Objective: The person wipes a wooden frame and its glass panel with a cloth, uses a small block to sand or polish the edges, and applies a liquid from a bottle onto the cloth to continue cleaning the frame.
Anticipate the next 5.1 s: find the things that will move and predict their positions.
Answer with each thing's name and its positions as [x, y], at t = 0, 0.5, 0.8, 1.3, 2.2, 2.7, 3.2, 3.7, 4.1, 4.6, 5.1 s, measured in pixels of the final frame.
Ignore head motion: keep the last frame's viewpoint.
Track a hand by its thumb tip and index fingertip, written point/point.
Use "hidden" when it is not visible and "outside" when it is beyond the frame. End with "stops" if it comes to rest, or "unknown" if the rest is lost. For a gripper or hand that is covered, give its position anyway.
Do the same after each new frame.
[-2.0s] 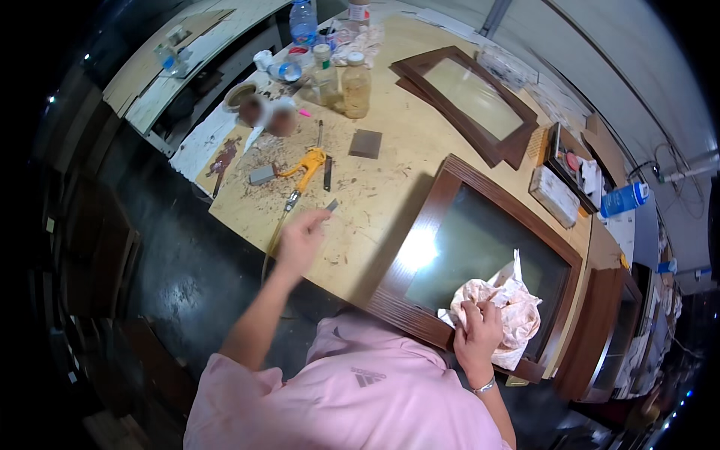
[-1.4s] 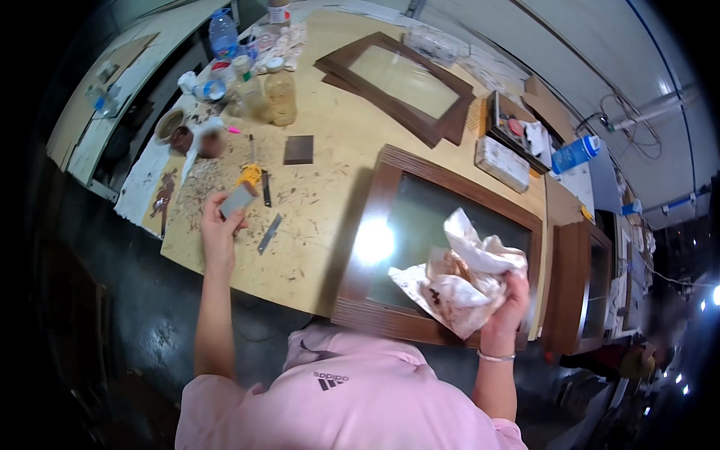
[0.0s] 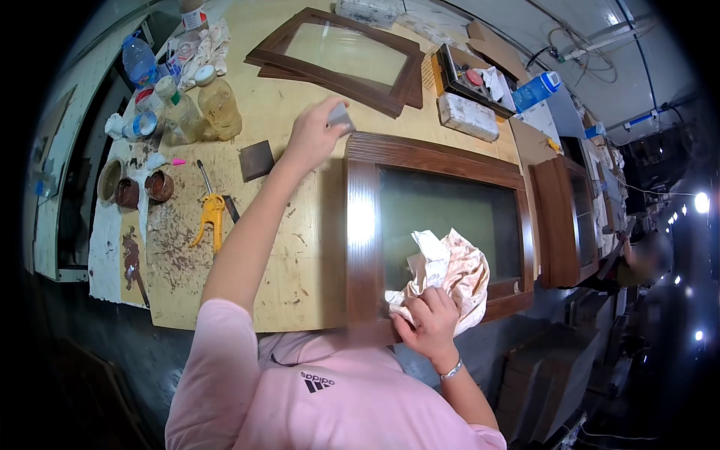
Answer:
stained white cloth: [447, 277] [447, 277] [460, 279] [469, 279] [466, 274] [468, 274] [469, 273] [469, 273] [468, 273] [468, 274] [474, 271]
small gray block: [340, 118] [333, 336] [330, 293] [333, 351] [130, 277] [126, 261] [115, 241] [122, 217] [136, 229] [162, 239] [317, 272]
left hand: [340, 125]/[342, 105] [332, 346]/[341, 325] [332, 301]/[330, 277] [332, 350]/[325, 332] [135, 276]/[123, 273] [129, 263]/[119, 259] [118, 242]/[106, 237] [125, 215]/[118, 215] [140, 233]/[129, 226] [150, 237]/[164, 227] [323, 280]/[317, 261]
right hand: [395, 313]/[409, 308] [397, 313]/[408, 303] [418, 305]/[427, 294] [420, 301]/[431, 295] [432, 297]/[439, 291] [441, 294]/[448, 288] [441, 294]/[448, 288] [442, 294]/[449, 288] [438, 295]/[446, 289] [437, 298]/[444, 292] [493, 262]/[489, 254]

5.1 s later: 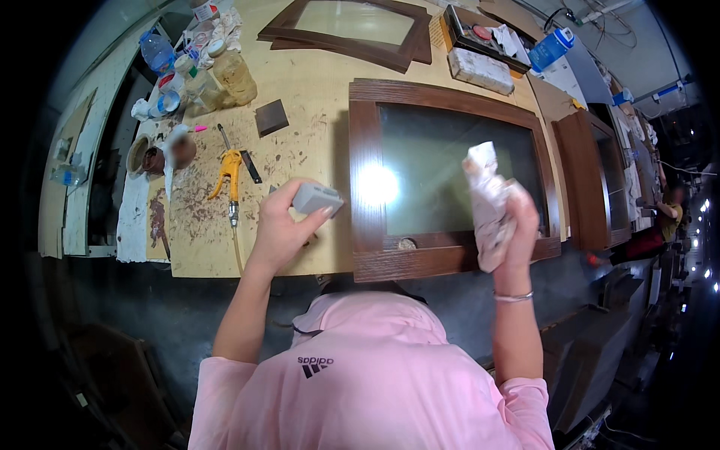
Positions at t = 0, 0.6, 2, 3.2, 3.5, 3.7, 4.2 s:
stained white cloth: [489, 205] [474, 197] [418, 199] [347, 70] [351, 76] [358, 94] [343, 169]
small gray block: [317, 200] [326, 227] [336, 230] [454, 237] [459, 218] stops
left hand: [326, 211]/[319, 193] [336, 235]/[325, 220] [340, 239]/[331, 204] [332, 76]/[327, 62] [345, 77]/[343, 60] [353, 127]/[351, 104] [332, 230]/[338, 201]
right hand: [508, 194]/[504, 186] [480, 204]/[486, 187] [439, 216]/[434, 201] [443, 247]/[451, 226] [448, 227]/[457, 213] stops

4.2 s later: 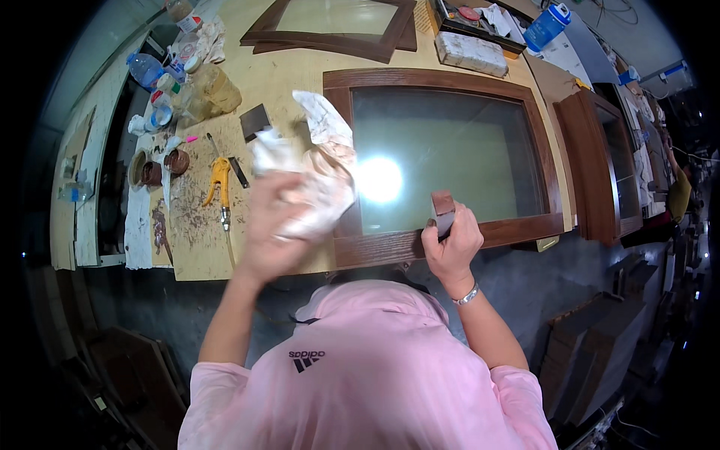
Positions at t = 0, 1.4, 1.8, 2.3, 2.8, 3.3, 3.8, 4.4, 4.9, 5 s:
stained white cloth: [314, 171] [329, 131] [333, 130] [336, 129] [328, 129] [349, 151] [467, 201] [507, 202] [505, 221] [483, 218]
small gray block: [443, 213] [535, 265] [466, 262] [547, 248] [566, 235] [577, 218] [523, 131] stops
left hand: [308, 232]/[309, 204] [376, 151]/[376, 133] [376, 150]/[375, 132] [376, 150]/[377, 132] [364, 149]/[366, 132] [354, 174]/[358, 152] [497, 254]/[514, 234] [540, 247]/[551, 232] [528, 255]/[549, 237] [514, 257]/[535, 240]
right hand: [434, 223]/[444, 203] [536, 269]/[550, 259] [457, 266]/[474, 252] [540, 244]/[551, 242] [558, 232]/[569, 233] [571, 215]/[580, 215] [518, 135]/[524, 127] [518, 135]/[518, 128] [517, 136]/[520, 132] [522, 136]/[523, 133]

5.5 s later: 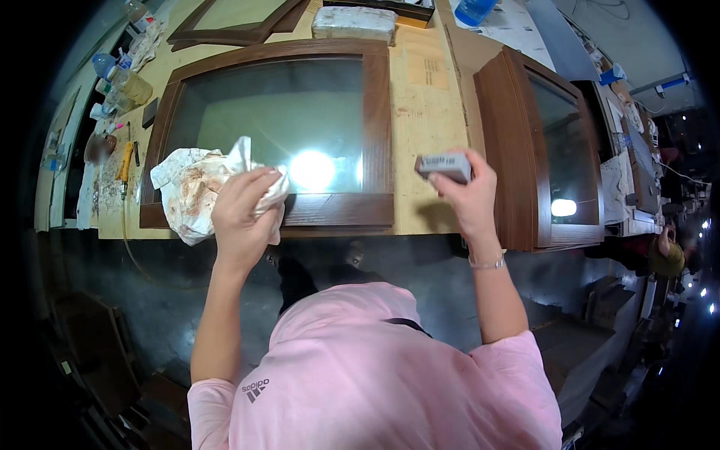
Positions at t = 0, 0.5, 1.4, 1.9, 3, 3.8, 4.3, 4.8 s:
stained white cloth: [210, 191] [215, 187] [208, 186] [208, 180] [209, 183] [226, 173] [325, 56] [329, 47]
small gray block: [443, 166] [417, 188] [405, 30] [396, 33] [432, 112] [397, 253] [341, 249] [342, 250]
left hand: [270, 203]/[273, 177] [274, 204]/[282, 179] [281, 208]/[283, 185] [281, 213]/[283, 190] [282, 216]/[283, 193] [273, 190]/[276, 172] [384, 102]/[397, 93] [389, 76]/[395, 62]
right hand: [431, 174]/[439, 164] [405, 199]/[414, 182] [391, 33]/[401, 28] [385, 38]/[394, 33] [421, 116]/[427, 109] [375, 267]/[395, 236] [334, 257]/[350, 233] [335, 256]/[353, 233]

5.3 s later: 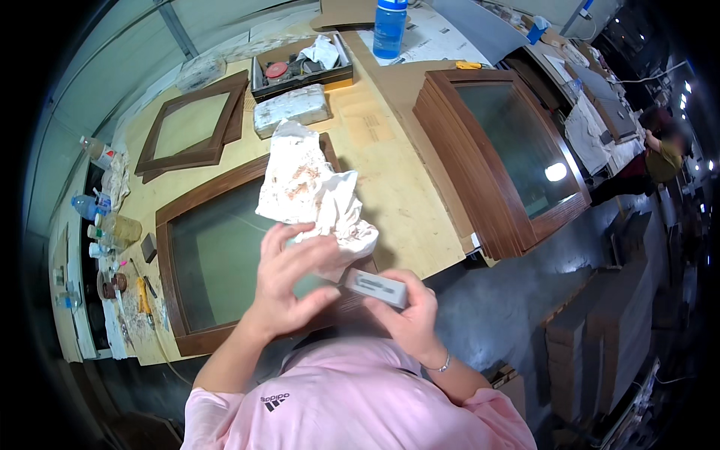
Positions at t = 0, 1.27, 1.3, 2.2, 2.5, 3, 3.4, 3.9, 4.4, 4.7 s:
stained white cloth: [315, 193] [377, 209] [375, 204] [397, 227] [411, 283] [406, 276] [397, 279] [399, 289] [386, 318] [389, 324]
small gray block: [375, 287] [261, 259] [264, 258] stops
left hand: [344, 293]/[341, 249] [250, 268]/[249, 245] [251, 268]/[250, 244] [258, 266]/[256, 243] [257, 265]/[254, 243] [253, 264]/[252, 242] [254, 263]/[253, 241] [256, 264]/[254, 242] [253, 264]/[251, 242] [259, 264]/[256, 243]
right hand: [359, 304]/[373, 280] [342, 161]/[348, 154] [340, 153]/[347, 148] [360, 185]/[370, 191] [414, 281]/[423, 281] [407, 254]/[413, 249] [398, 266]/[405, 260] [402, 278]/[408, 273] [395, 291]/[401, 294] [386, 292]/[398, 297]

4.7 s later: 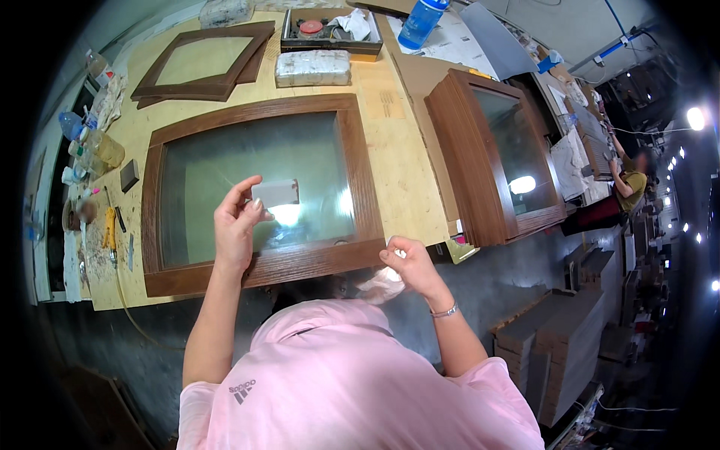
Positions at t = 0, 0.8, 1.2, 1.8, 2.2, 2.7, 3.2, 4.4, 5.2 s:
stained white cloth: [385, 281] [405, 250] [335, 216] [270, 221] stops
small gray block: [274, 193] [264, 185] [140, 221] [126, 189] [133, 196] [102, 237] [94, 238] stops
thin silver metal blade: [130, 251] [130, 251] [130, 251] [130, 251] [130, 251] [130, 251] [132, 245] [157, 138] [153, 135]
left hand: [261, 200]/[260, 179] [246, 196]/[251, 177] [132, 237]/[133, 215] [129, 196]/[129, 185] [136, 201]/[134, 197] [103, 238]/[100, 239] [141, 251]/[136, 245] [159, 141]/[161, 137] [156, 138]/[158, 136]
right hand: [379, 254]/[388, 261] [412, 213]/[407, 204] [313, 239]/[309, 227] [247, 239]/[245, 228] [254, 236]/[252, 227] [258, 237]/[253, 225] [257, 237]/[252, 225] [245, 241]/[243, 231] [244, 240]/[243, 232]

